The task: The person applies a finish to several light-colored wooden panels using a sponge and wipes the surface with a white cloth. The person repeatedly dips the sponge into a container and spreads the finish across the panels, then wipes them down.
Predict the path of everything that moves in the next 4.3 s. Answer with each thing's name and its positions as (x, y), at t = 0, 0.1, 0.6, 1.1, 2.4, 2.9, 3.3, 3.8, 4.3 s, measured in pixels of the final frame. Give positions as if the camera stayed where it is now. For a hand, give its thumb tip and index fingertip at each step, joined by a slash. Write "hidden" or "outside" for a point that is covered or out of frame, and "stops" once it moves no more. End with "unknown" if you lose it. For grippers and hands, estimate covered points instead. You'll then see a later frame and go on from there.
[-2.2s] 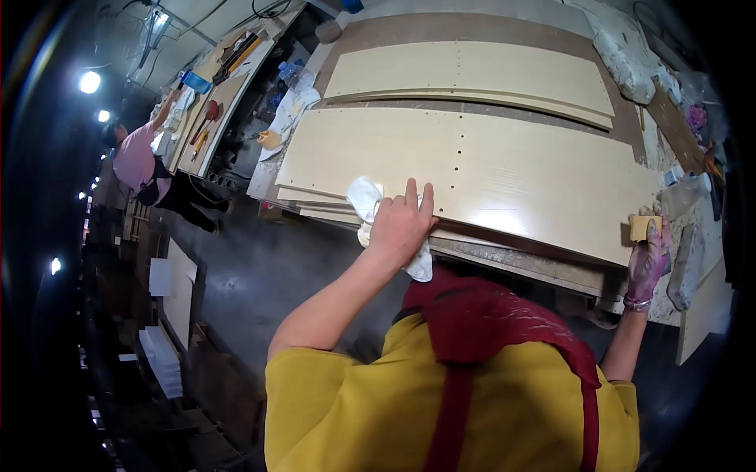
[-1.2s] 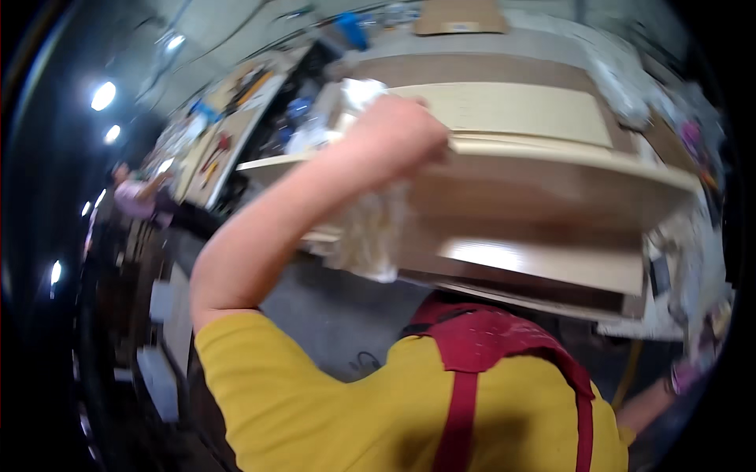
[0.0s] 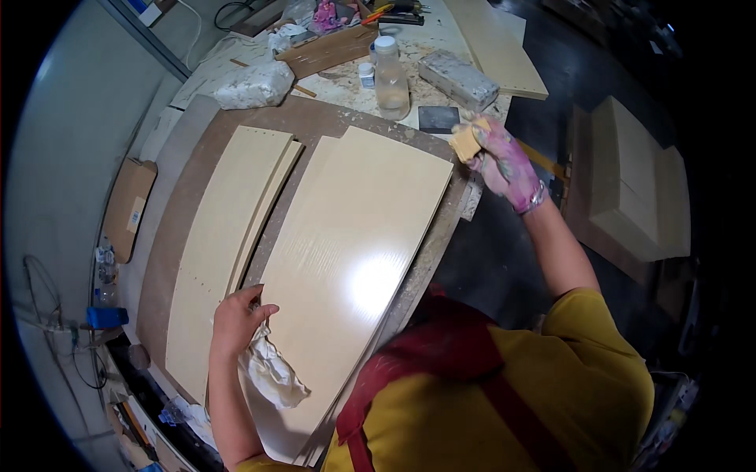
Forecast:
white cloth: (272, 368) (275, 368) (331, 320) (330, 317) (398, 162) (258, 104) (377, 122) (254, 291) (252, 288)
yellow sponge: (467, 140) (450, 125) (354, 115) (374, 112) (515, 206) (523, 183) (503, 171) (441, 152) (438, 154)
light wooden panel: (337, 271) (337, 269) (347, 245) stops
left hand: (272, 308)/(260, 290) (268, 294)/(256, 281) (331, 280)/(320, 263) (327, 278)/(317, 261) (394, 126)/(383, 116) (229, 102)/(224, 99) (414, 153)/(409, 140) (267, 312)/(253, 298) (266, 308)/(253, 293)
right hand: (477, 129)/(463, 116) (459, 112)/(448, 100) (351, 118)/(340, 104) (374, 115)/(359, 105) (516, 200)/(507, 188) (528, 176)/(517, 164) (510, 162)/(497, 152) (437, 156)/(435, 135) (432, 168)/(431, 147)

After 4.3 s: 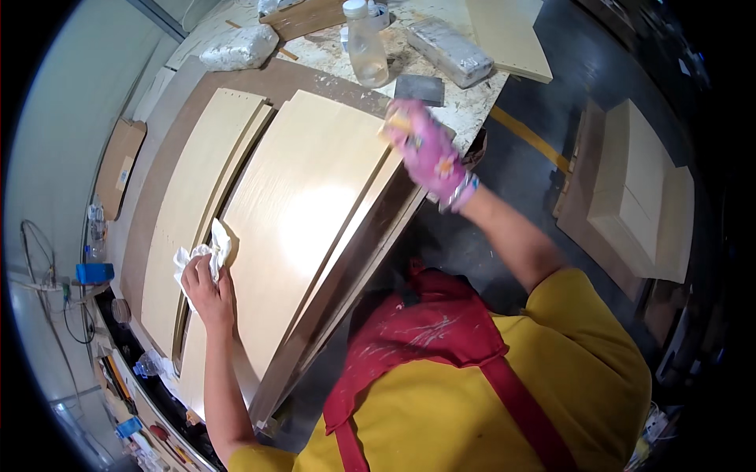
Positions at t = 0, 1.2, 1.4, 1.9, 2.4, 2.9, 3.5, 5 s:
white cloth: (207, 251) (184, 361) (186, 360) (185, 354) (187, 352) (177, 376) (188, 357) (213, 396)
yellow sponge: (393, 126) (258, 382) (286, 332) (250, 406) (235, 453) (219, 406) (229, 447) (172, 375)
light wooden panel: (283, 230) (256, 283) (256, 289) (258, 291) (265, 286) (291, 267) stops
left hand: (219, 271)/(208, 257) (195, 372)/(184, 372) (197, 370)/(183, 368) (200, 366)/(188, 362) (201, 361)/(189, 356) (206, 366)/(196, 360) (231, 366)/(225, 351) (243, 400)/(221, 395)
right hand: (387, 141)/(386, 118) (266, 384)/(257, 379) (278, 341)/(277, 317) (258, 404)/(238, 405) (237, 452)/(228, 445) (213, 406)/(205, 393) (229, 443)/(226, 451) (178, 379)/(168, 370)

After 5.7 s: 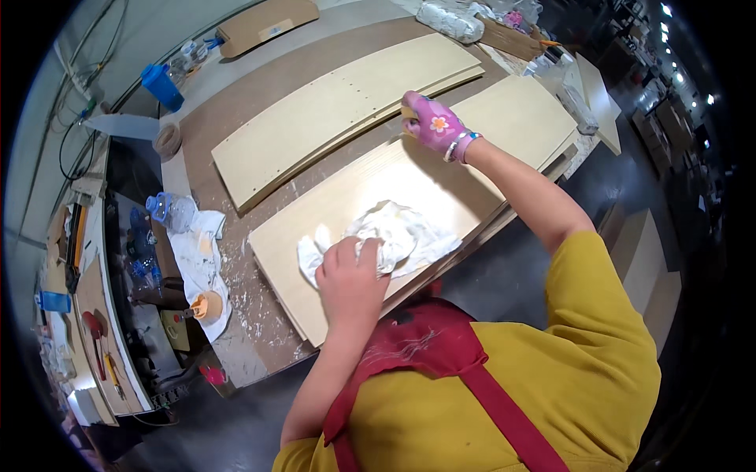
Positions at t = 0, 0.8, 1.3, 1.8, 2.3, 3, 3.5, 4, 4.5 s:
white cloth: (390, 240) (392, 194) (417, 200) (470, 185) (467, 183) (385, 136) (285, 258) (446, 202) (398, 238)
yellow sponge: (408, 114) (486, 74) (522, 66) (375, 135) (375, 126) (528, 122) (551, 119) stops
left hand: (380, 273)/(374, 244) (387, 223)/(373, 204) (416, 227)/(408, 203) (465, 218)/(465, 191) (468, 223)/(468, 188) (375, 144)/(361, 140) (290, 261)/(265, 261) (453, 234)/(443, 213) (423, 261)/(411, 259)
right hand: (404, 124)/(405, 112) (490, 80)/(487, 74) (522, 64)/(522, 56) (385, 140)/(373, 128) (386, 126)/(377, 113) (537, 113)/(530, 105) (559, 114)/(548, 105) (554, 115)/(540, 107) (553, 113)/(541, 107)

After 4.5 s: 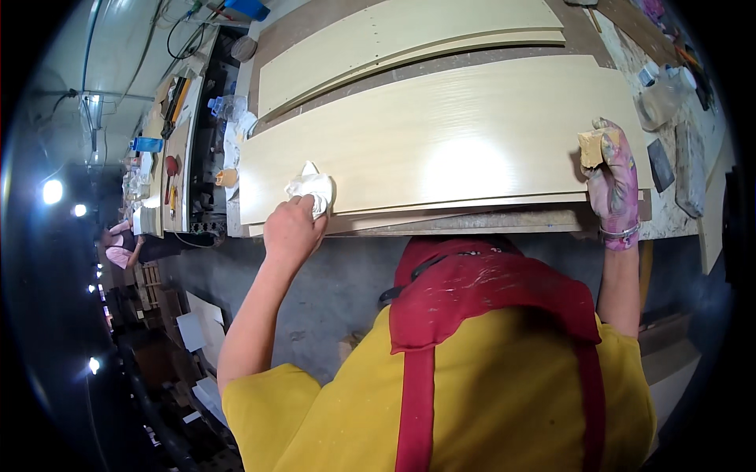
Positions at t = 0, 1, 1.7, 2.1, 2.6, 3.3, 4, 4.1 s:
white cloth: (311, 189) (535, 159) (567, 193) (484, 158) (480, 146) (486, 138) (357, 149) (357, 146)
yellow sponge: (593, 146) (674, 233) (674, 247) (545, 39) (606, 61) (538, 75) (642, 139) (640, 122)
light wooden panel: (425, 139) (425, 139) (425, 139) (425, 139) (425, 139) (425, 139) (477, 151) (474, 146)
left hand: (325, 216)/(312, 210) (503, 153)/(498, 132) (561, 187)/(566, 166) (458, 153)/(462, 132) (462, 162)/(468, 135) (454, 129)/(448, 97) (332, 139)/(338, 106) (333, 134)/(340, 103)
right hand: (608, 138)/(598, 119) (683, 238)/(677, 206) (685, 251)/(683, 232) (540, 47)/(548, 34) (601, 60)/(604, 45) (556, 68)/(546, 52) (655, 140)/(659, 130) (652, 124)/(657, 116)

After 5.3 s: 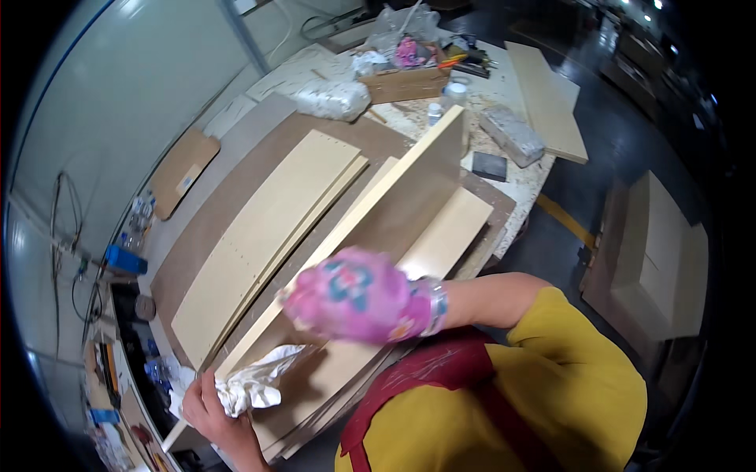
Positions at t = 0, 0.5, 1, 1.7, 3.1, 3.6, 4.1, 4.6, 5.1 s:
white cloth: (254, 383) (255, 372) (252, 367) (246, 337) (270, 326) (307, 309) (302, 312) (292, 322) (299, 290)
yellow sponge: (289, 302) (431, 139) (477, 89) (344, 164) (411, 189) (334, 202) (325, 201) (424, 123) (459, 163)
light wooden panel: (354, 254) (340, 267) (341, 255) (312, 256) (332, 284) (339, 304) (336, 294) (336, 294) (302, 325)
left hand: (235, 391)/(207, 373) (233, 385)/(206, 369) (225, 377)/(204, 360) (215, 351)/(201, 330) (245, 332)/(237, 312) (295, 333)/(282, 319) (291, 332)/(279, 325) (267, 339)/(262, 324) (285, 301)/(281, 294)
right hand: (319, 315)/(296, 293) (422, 147)/(425, 118) (470, 89)/(481, 72) (336, 188)/(334, 161) (410, 179)/(411, 171) (329, 212)/(334, 199) (330, 204)/(328, 191) (418, 130)/(421, 118) (461, 152)/(459, 142)

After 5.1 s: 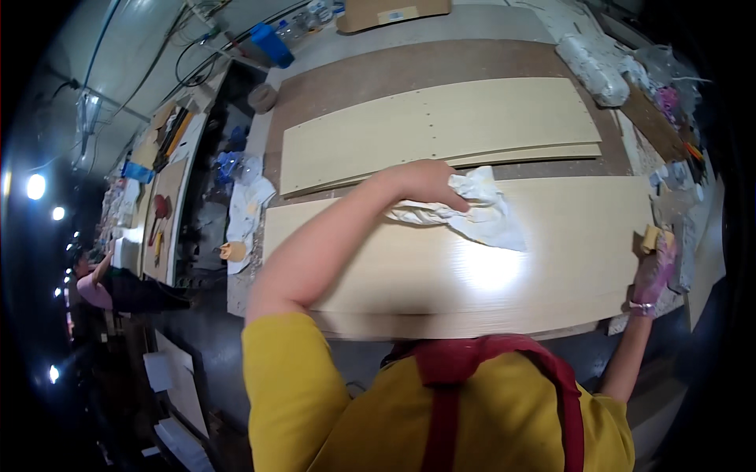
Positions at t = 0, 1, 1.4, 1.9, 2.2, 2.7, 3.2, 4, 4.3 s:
white cloth: (478, 212) (406, 66) (410, 140) (429, 142) (438, 157) (434, 140) (564, 284) (554, 264) (553, 262)
yellow sponge: (652, 238) (655, 269) (640, 260) (639, 267) (639, 271) (637, 261) (651, 216) (643, 216) (645, 207)
light wooden panel: (455, 248) (463, 74) (476, 108) (486, 127) (485, 134) (469, 116) (476, 122) stops
light wooden panel: (413, 327) (413, 327) (413, 327) (413, 327) (413, 327) (413, 327) (525, 263) (549, 261) (557, 263)
left hand: (461, 213)/(451, 198) (378, 71)/(385, 47) (388, 149)/(399, 125) (409, 147)/(409, 124) (419, 183)/(427, 144) (417, 154)/(412, 131) (547, 298)/(560, 282) (540, 284)/(553, 268) (536, 282)/(552, 265)
right hand: (662, 234)/(664, 223) (667, 272)/(670, 259) (650, 259)/(653, 247) (651, 265)/(652, 254) (650, 271)/(653, 261) (649, 260)/(652, 249) (658, 212)/(658, 205) (641, 218)/(643, 200) (643, 208)/(643, 194)

